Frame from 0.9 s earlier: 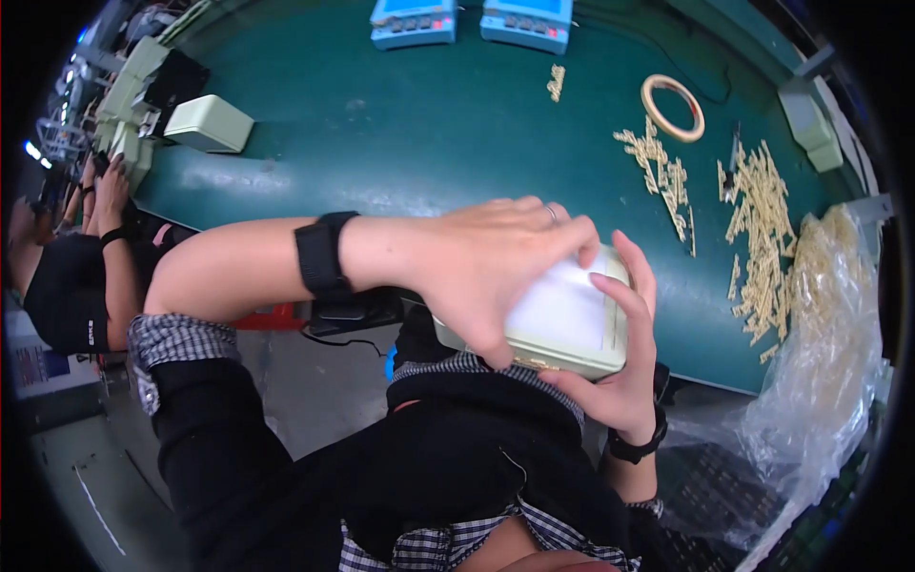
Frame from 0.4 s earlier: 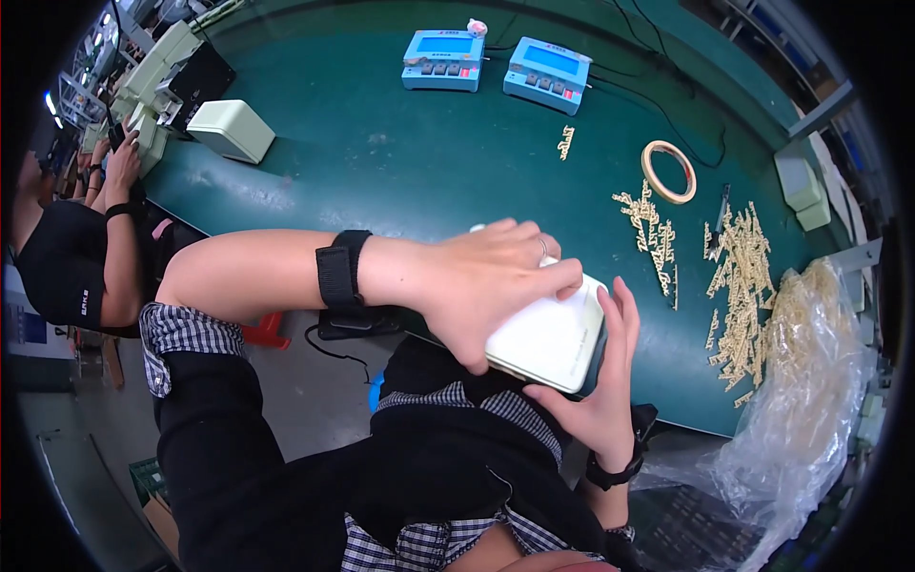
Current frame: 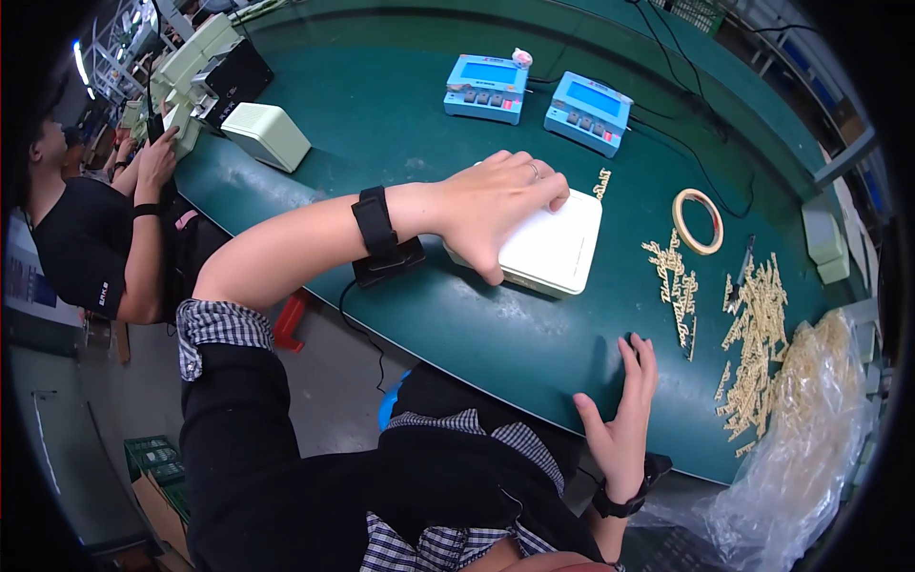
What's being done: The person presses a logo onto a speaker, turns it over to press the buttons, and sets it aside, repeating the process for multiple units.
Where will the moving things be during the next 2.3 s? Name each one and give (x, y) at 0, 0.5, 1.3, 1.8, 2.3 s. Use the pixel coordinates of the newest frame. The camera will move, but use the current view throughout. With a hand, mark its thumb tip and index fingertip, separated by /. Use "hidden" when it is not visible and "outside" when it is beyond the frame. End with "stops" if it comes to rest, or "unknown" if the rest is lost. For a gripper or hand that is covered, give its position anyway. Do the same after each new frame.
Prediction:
left hand: (489, 263)/(547, 206) (479, 262)/(548, 220) (463, 263)/(535, 213) stops
right hand: (575, 397)/(624, 342) (576, 382)/(607, 337) (573, 381)/(606, 339) (570, 382)/(605, 339) (595, 392)/(628, 344)

